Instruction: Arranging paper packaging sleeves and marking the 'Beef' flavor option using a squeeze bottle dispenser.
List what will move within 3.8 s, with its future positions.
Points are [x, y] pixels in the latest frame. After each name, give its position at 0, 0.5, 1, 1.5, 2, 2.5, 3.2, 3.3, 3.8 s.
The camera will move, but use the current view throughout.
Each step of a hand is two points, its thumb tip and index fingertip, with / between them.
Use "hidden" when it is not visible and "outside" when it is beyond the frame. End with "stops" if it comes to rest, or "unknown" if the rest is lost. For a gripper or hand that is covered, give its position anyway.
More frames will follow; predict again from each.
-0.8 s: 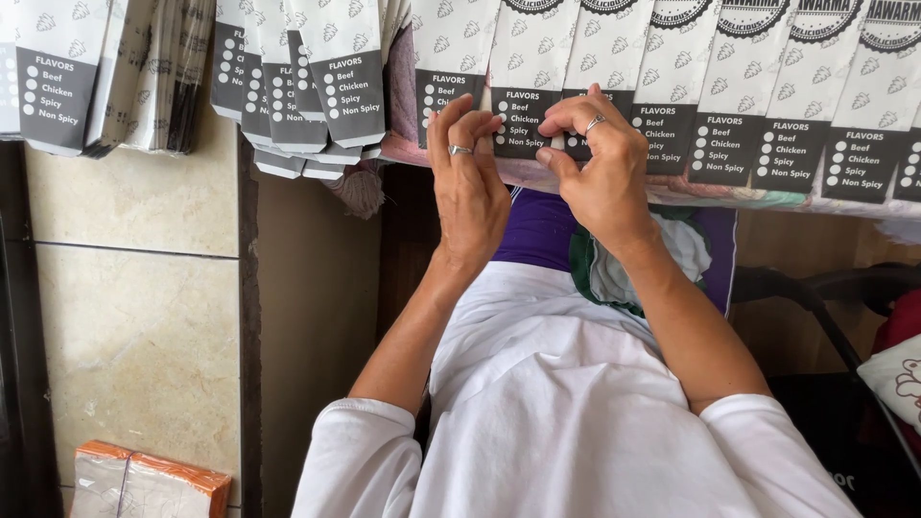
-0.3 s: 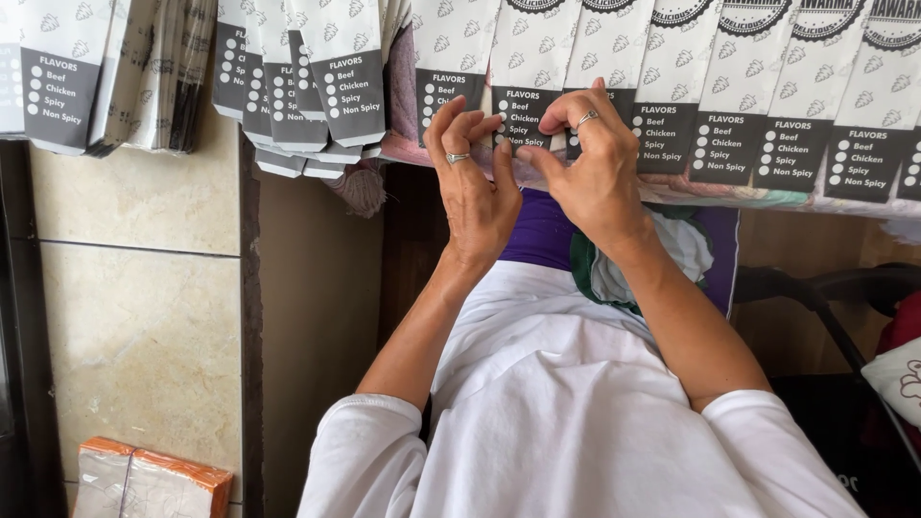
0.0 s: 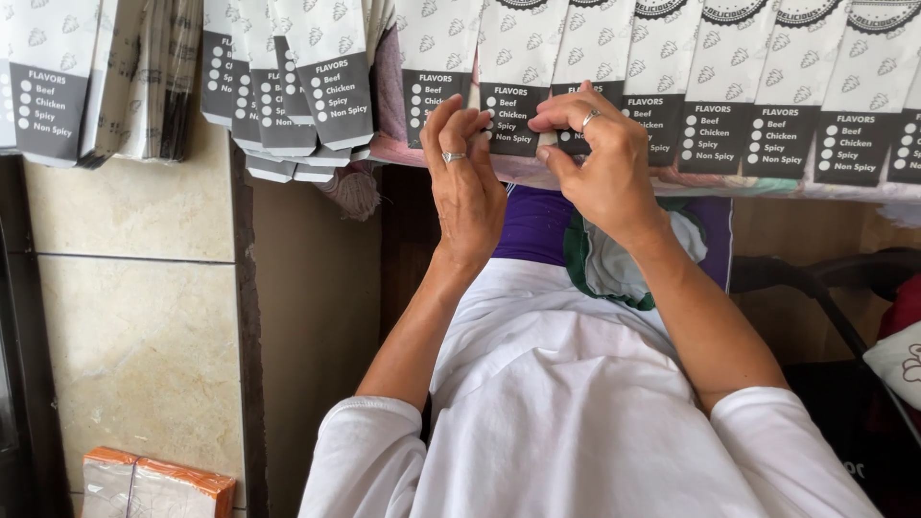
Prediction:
left hand: [482, 137]/[480, 115] [428, 153]/[425, 130] [405, 150]/[410, 142] [409, 134]/[404, 142] [398, 139]/[397, 121] [401, 130]/[380, 109] [397, 130]/[392, 102] [401, 131]/[403, 104] [498, 123]/[465, 101]
right hand: [541, 144]/[537, 126] [516, 153]/[515, 134] [450, 148]/[448, 144] [453, 132]/[459, 145] [454, 139]/[453, 122] [442, 137]/[454, 123] [471, 133]/[460, 114] [516, 110]/[500, 92] [521, 131]/[531, 111]

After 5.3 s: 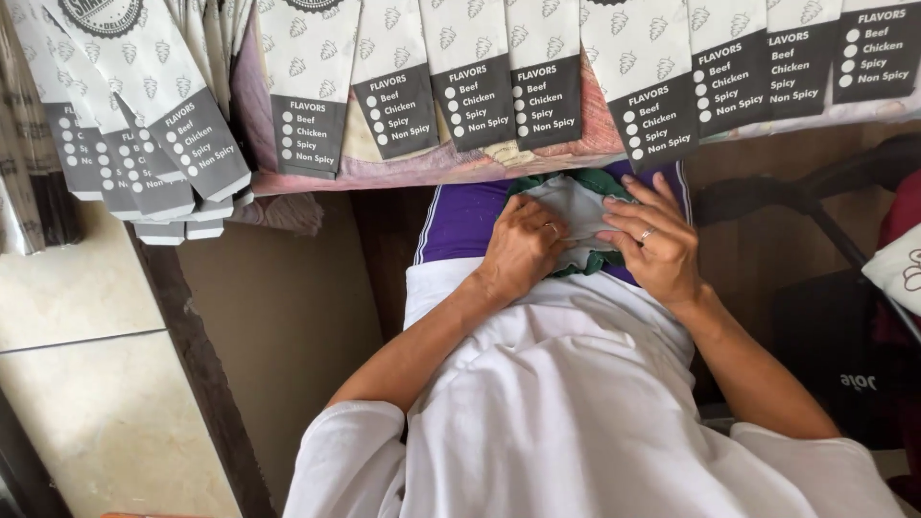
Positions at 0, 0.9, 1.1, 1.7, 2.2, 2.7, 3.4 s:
white and black paper shawarma sleeve: [642, 60] [642, 60] [642, 60] [642, 60] [642, 60] [614, 30] [612, 26]
round grey cloth with green trim: [578, 220] [572, 235] [572, 233] [571, 231] [581, 233] [583, 250] [583, 250]
left hand: [577, 239]/[566, 239] [554, 247]/[542, 246] [535, 245]/[520, 249] [536, 246]/[524, 251] [506, 254]/[521, 249] [565, 194]/[576, 183] [579, 131]/[599, 116]
right hand: [592, 233]/[602, 223] [608, 242]/[618, 236] [613, 242]/[628, 235] [592, 245]/[595, 240] [657, 162]/[648, 154] [659, 115]/[644, 110] [653, 122]/[625, 117]

